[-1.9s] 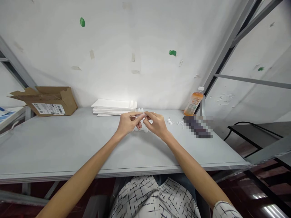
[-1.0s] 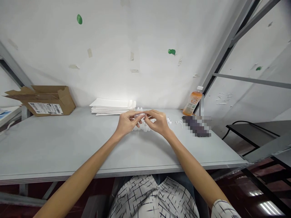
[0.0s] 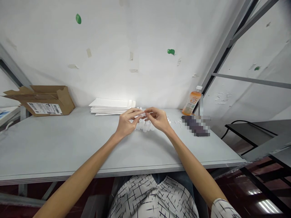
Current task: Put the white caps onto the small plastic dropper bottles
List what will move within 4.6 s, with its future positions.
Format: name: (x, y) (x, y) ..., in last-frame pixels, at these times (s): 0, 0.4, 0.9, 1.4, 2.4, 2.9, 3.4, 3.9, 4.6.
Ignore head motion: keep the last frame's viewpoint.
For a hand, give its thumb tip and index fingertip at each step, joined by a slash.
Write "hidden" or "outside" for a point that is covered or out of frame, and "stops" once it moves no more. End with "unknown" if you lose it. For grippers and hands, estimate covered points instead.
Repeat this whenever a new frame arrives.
small translucent dropper bottle: (140, 114) (141, 113) (141, 114) (142, 113) (137, 109) (133, 105) (133, 106) (150, 105) (145, 111)
left hand: (143, 116)/(146, 112) (143, 115)/(146, 112) (144, 115)/(146, 111) (143, 114)/(144, 110) (138, 110)/(139, 107) (135, 107)/(135, 103) (136, 109)/(134, 102) (127, 110)/(130, 106) (131, 121)/(132, 118)
right hand: (144, 113)/(144, 114) (145, 114)/(144, 113) (146, 113)/(146, 112) (148, 111)/(149, 110) (177, 122)/(176, 122) (173, 114)/(174, 116) (136, 104)/(137, 104) (149, 103)/(149, 103) (146, 111)/(144, 110)

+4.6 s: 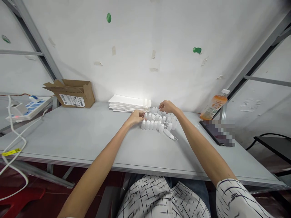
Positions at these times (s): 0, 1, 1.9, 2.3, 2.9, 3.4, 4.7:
small translucent dropper bottle: (142, 116) (145, 106) (160, 115) (161, 114) (160, 114) (161, 115) (161, 112)
left hand: (147, 120)/(147, 117) (147, 108)/(148, 105) (160, 118)/(162, 115) (163, 116)/(164, 114) (164, 116)/(164, 114) (163, 116)/(164, 114) (162, 116)/(163, 112)
right hand: (161, 111)/(159, 110) (165, 103)/(163, 103) (168, 115)/(165, 116) (169, 114)/(166, 114) (169, 113)/(166, 112) (171, 114)/(166, 114) (173, 115)/(168, 116)

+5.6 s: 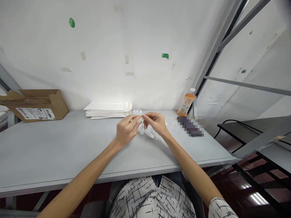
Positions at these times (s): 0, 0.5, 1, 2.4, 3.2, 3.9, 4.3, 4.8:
right hand: (142, 115)/(142, 119) (143, 116)/(142, 119) (145, 113)/(144, 117) (146, 112)/(146, 119) (143, 118)/(143, 116) (170, 116)/(170, 117) (168, 127)/(170, 127) (169, 127)/(169, 127)

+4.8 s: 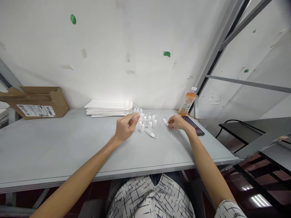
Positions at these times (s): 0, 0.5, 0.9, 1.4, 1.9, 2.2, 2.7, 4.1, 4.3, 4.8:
small translucent dropper bottle: (138, 116) (138, 115) (139, 115) (137, 116) (140, 116) (142, 114) (132, 109) (139, 113) (143, 118) (146, 122)
left hand: (138, 117)/(140, 117) (138, 116)/(140, 116) (139, 117)/(141, 114) (139, 117)/(141, 112) (141, 118)/(143, 114) (141, 116)/(142, 112) (132, 112)/(133, 109) (138, 116)/(139, 112) (142, 120)/(144, 116) (146, 124)/(148, 119)
right hand: (169, 126)/(169, 127) (170, 125)/(168, 125) (159, 111)/(157, 111) (142, 112)/(143, 119) (143, 109)/(144, 116) (144, 106)/(146, 114) (177, 99)/(175, 103) (177, 115)/(175, 113) (166, 112)/(166, 114) (152, 120)/(150, 119)

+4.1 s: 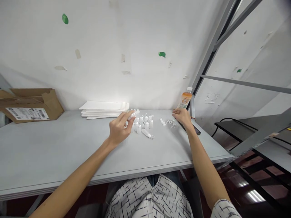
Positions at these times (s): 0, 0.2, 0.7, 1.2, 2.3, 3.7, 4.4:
small translucent dropper bottle: (135, 114) (139, 119) (142, 122) (151, 106) (143, 113) hidden hidden
left hand: (134, 117)/(135, 113) (138, 121)/(140, 116) (142, 125)/(144, 120) (125, 112)/(127, 109) (125, 113)/(128, 115) stops
right hand: (173, 115)/(171, 113) (162, 112)/(162, 114) (148, 121)/(147, 120) (153, 103)/(154, 104) (143, 111)/(142, 111) (151, 138)/(157, 137) (152, 141)/(157, 137)

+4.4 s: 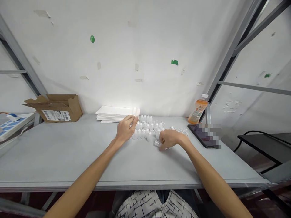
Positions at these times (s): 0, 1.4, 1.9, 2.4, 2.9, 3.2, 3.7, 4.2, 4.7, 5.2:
small translucent dropper bottle: (158, 144) (148, 125) (147, 126) stops
left hand: (136, 117)/(139, 122) (148, 127)/(149, 124) (149, 127)/(150, 128) (148, 126)/(150, 126) (147, 125)/(149, 125) (148, 126)/(148, 124) (148, 126)/(149, 124) (147, 127)/(149, 121) (148, 128)/(149, 124) (149, 128)/(148, 124)
right hand: (163, 150)/(168, 147) (153, 122)/(153, 127) (150, 121)/(152, 128) (151, 120)/(151, 127) (151, 119)/(151, 125) (156, 116)/(154, 122) (149, 123)/(149, 127) (147, 125)/(148, 129) (147, 124)/(148, 129) (148, 124)/(148, 125)

